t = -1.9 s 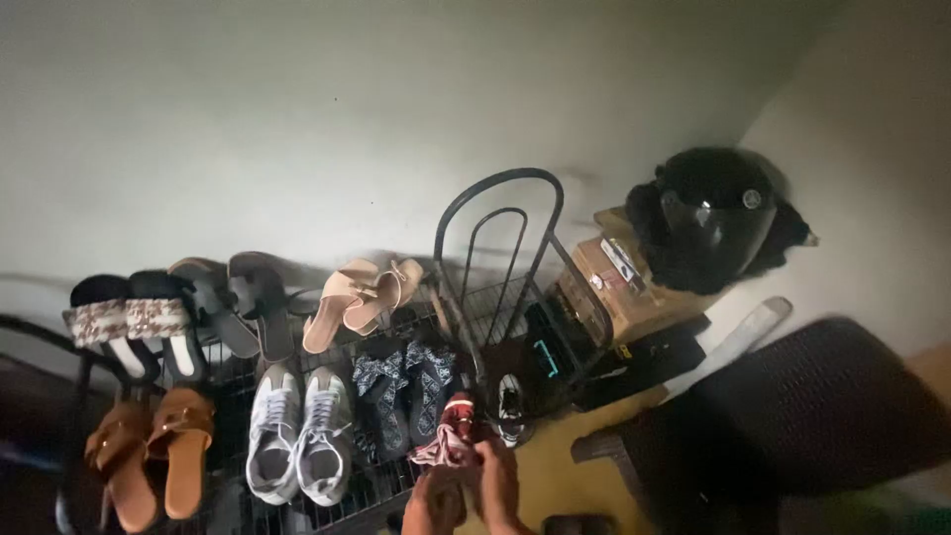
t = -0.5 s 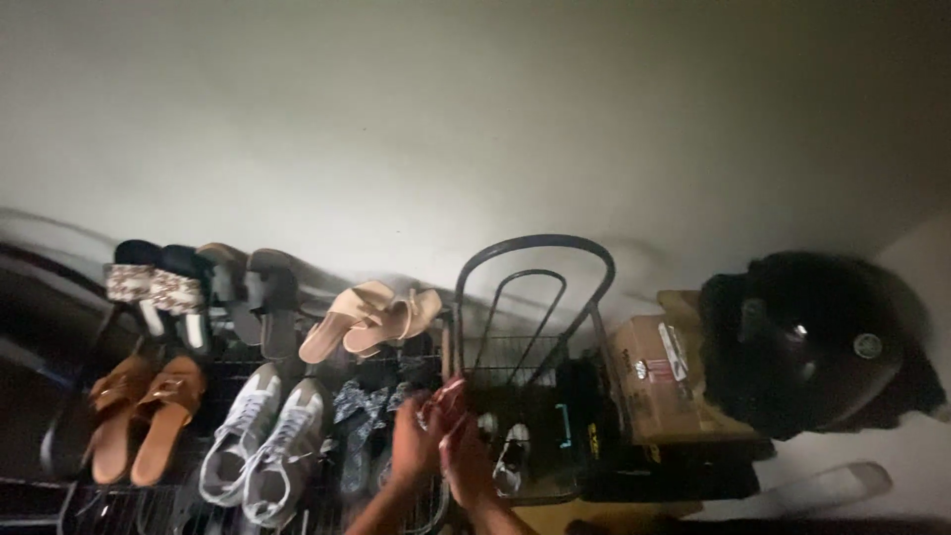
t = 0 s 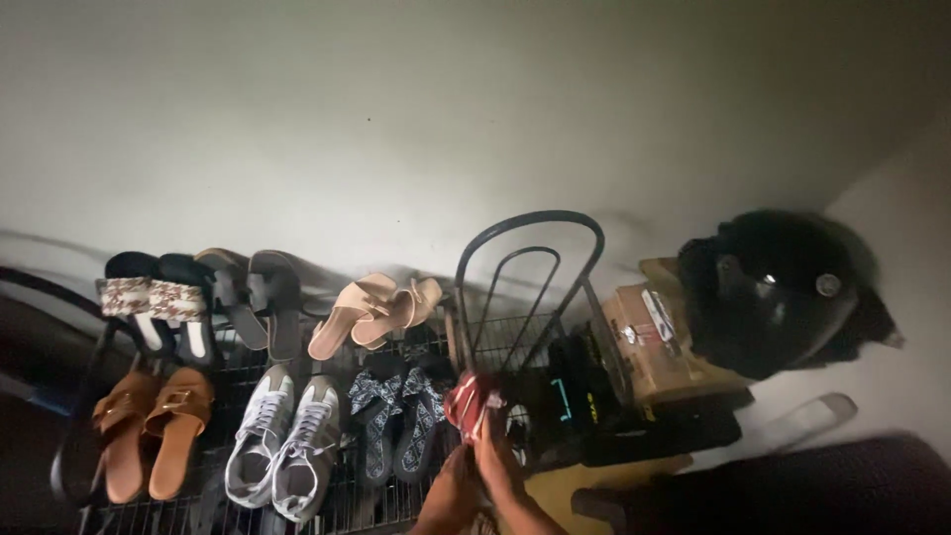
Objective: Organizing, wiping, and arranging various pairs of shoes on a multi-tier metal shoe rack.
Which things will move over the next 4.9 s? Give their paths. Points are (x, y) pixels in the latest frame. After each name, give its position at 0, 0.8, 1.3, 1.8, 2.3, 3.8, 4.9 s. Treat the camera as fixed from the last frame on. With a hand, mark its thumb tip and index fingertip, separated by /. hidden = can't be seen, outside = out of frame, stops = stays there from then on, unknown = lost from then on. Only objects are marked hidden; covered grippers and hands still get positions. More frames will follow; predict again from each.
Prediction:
red cloth with white stripes: (471, 404) (472, 346) (487, 391) (541, 422) (640, 364) (611, 399) (484, 312)
left hand: (479, 474)/(466, 442) (488, 472)/(482, 447) (491, 470)/(485, 454) (503, 459)/(495, 443) (517, 406)/(514, 359) (509, 413)/(513, 396) (523, 416)/(522, 392)
right hand: (476, 428)/(488, 402) (469, 338)/(470, 326) (487, 406)/(502, 373) (574, 407)/(554, 422) (633, 393)/(620, 368) (600, 410)/(596, 413) (482, 338)/(473, 329)

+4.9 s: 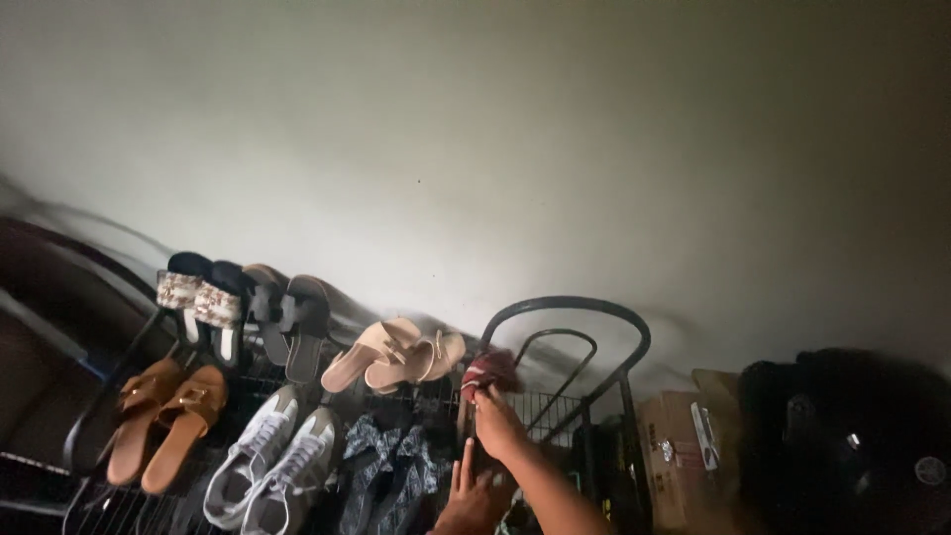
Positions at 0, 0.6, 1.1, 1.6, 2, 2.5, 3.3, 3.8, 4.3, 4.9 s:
red cloth with white stripes: (487, 374) (473, 393) (477, 420) (479, 381) (487, 361) (497, 347) (481, 315) (615, 321) (513, 331) (629, 346)
left hand: (505, 498)/(511, 470) (492, 499)/(500, 464) (471, 456)/(468, 448) (478, 452)/(460, 437) (478, 461)/(471, 450) (493, 449)/(475, 437) (488, 451)/(471, 438) (482, 442)/(471, 437) (491, 453)/(477, 452) (501, 452)/(472, 453)
right hand: (478, 402)/(472, 389) (463, 420)/(466, 420) (474, 449)/(472, 447) (473, 388)/(473, 385) (477, 374)/(478, 373) (499, 364)/(500, 349) (493, 324)/(493, 307) (641, 322)/(648, 301) (529, 322)/(516, 301) (644, 360)/(651, 360)

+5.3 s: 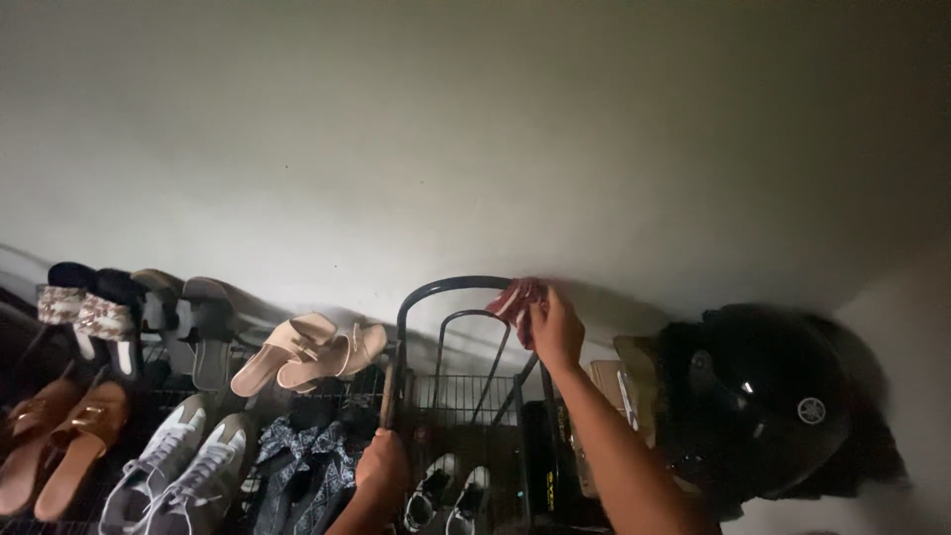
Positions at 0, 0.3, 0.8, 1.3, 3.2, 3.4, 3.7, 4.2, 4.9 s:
red cloth with white stripes: (519, 306) (535, 349) (531, 396) (529, 442) hidden hidden (515, 468) (378, 385) (412, 396)
right hand: (533, 304)/(547, 289) (541, 349)/(551, 348) (529, 385)/(533, 396) (526, 474)/(553, 447) outside/(573, 516) (552, 489)/(564, 472) (542, 459)/(549, 444) (383, 393)/(380, 382) (424, 388)/(425, 380)

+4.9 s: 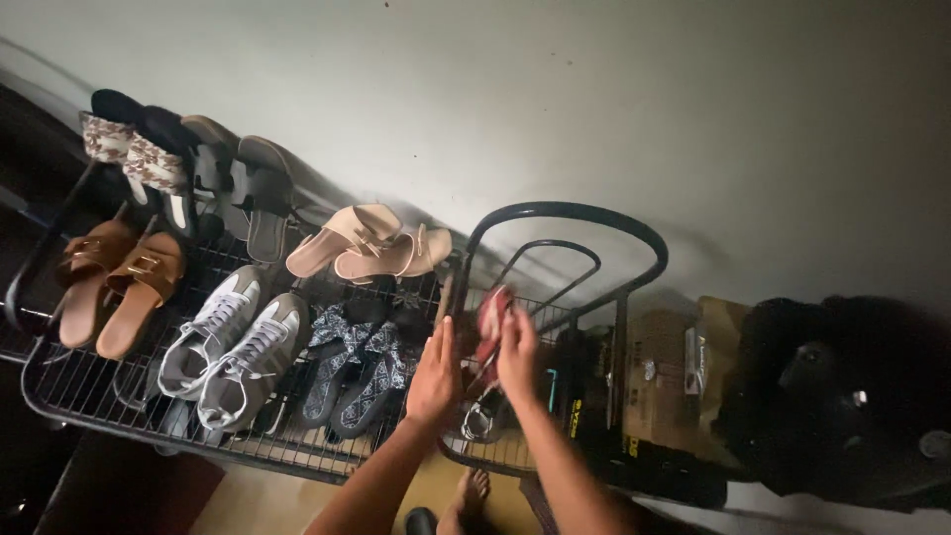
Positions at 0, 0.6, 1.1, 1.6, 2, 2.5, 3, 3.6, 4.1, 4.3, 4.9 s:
red cloth with white stripes: (492, 324) (515, 268) (496, 292) (572, 266) (583, 293) (580, 266) (552, 301) (586, 277) (555, 308) (549, 292) (531, 264)
left hand: (460, 362)/(443, 319) (454, 338)/(443, 294) (460, 326)/(449, 287) (469, 339)/(461, 293) (474, 332)/(464, 295) (483, 336)/(464, 295) (485, 334)/(469, 295) (489, 334)/(469, 296) (493, 329)/(470, 290) (484, 330)/(466, 291) (488, 336)/(469, 292)
right hand: (508, 319)/(507, 309) (491, 282)/(491, 262) (494, 302)/(501, 285) (601, 270)/(602, 247) (613, 294)/(617, 281) (586, 265)/(597, 243) (562, 283)/(571, 280) (599, 264)/(620, 250) (556, 301)/(554, 301) (556, 292)/(554, 293) (544, 265)/(537, 256)

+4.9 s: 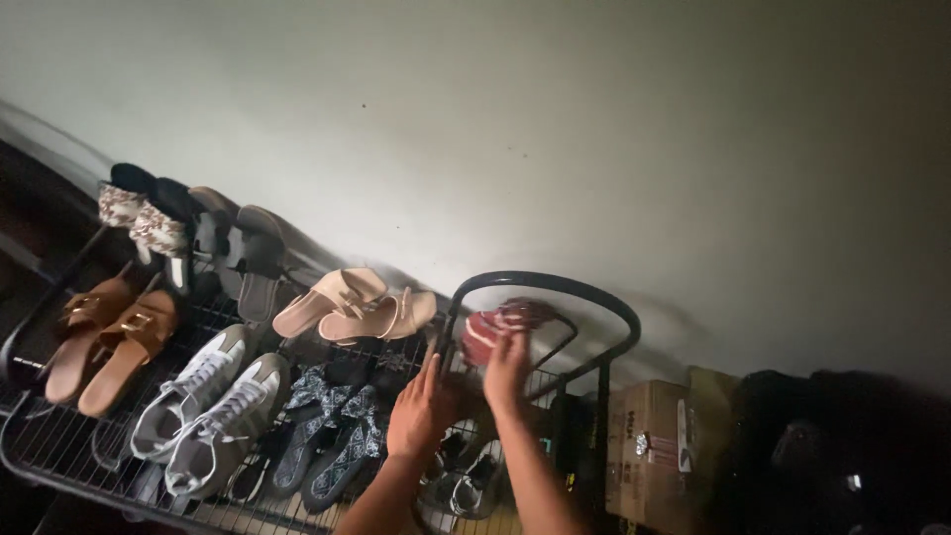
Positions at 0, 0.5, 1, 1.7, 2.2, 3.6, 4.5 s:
red cloth with white stripes: (498, 330) (470, 373) (447, 343) (493, 440) (583, 471) (575, 369) (534, 371)
left hand: (449, 402)/(432, 356) (450, 400)/(431, 357) (436, 397)/(412, 356) (432, 399)/(423, 357) (429, 398)/(433, 368) (435, 408)/(436, 378) (444, 413)/(447, 392)
right hand: (510, 331)/(504, 321) (465, 374)/(466, 373) (445, 356)/(441, 346) (499, 415)/(499, 424) (642, 461)/(642, 447) (559, 388)/(573, 367) (547, 362)/(579, 361)

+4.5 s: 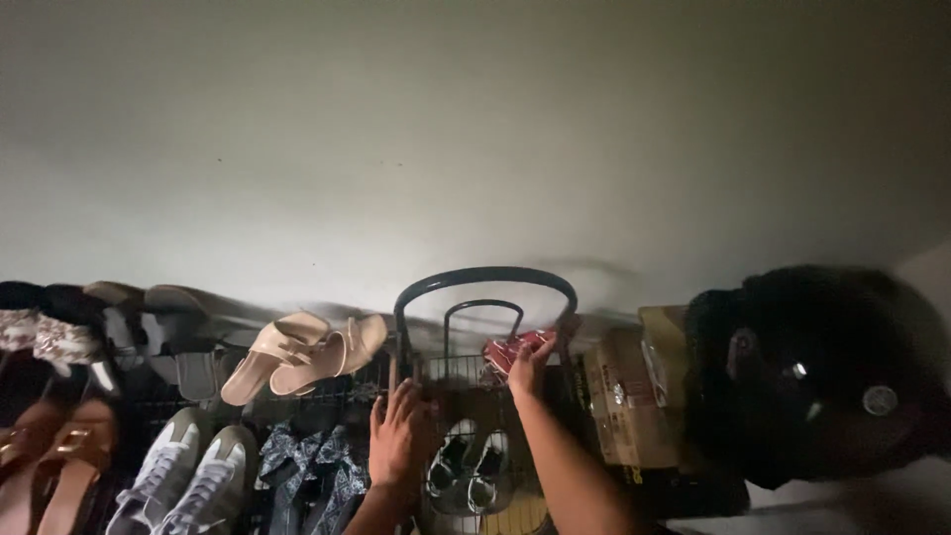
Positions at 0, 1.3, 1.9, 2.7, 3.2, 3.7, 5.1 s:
red cloth with white stripes: (514, 354) (509, 365) (544, 394) (560, 521) outside outside (514, 434)
left hand: (434, 422)/(432, 402) (434, 424)/(432, 408) (432, 424)/(430, 407) (430, 428)/(427, 409) (430, 426)/(418, 384) (418, 516)/(429, 478) outside/(460, 490)
right hand: (524, 341)/(553, 331) (527, 344)/(533, 345) (570, 377)/(565, 368) (560, 517)/(577, 507) outside outside (502, 465)/(519, 437)

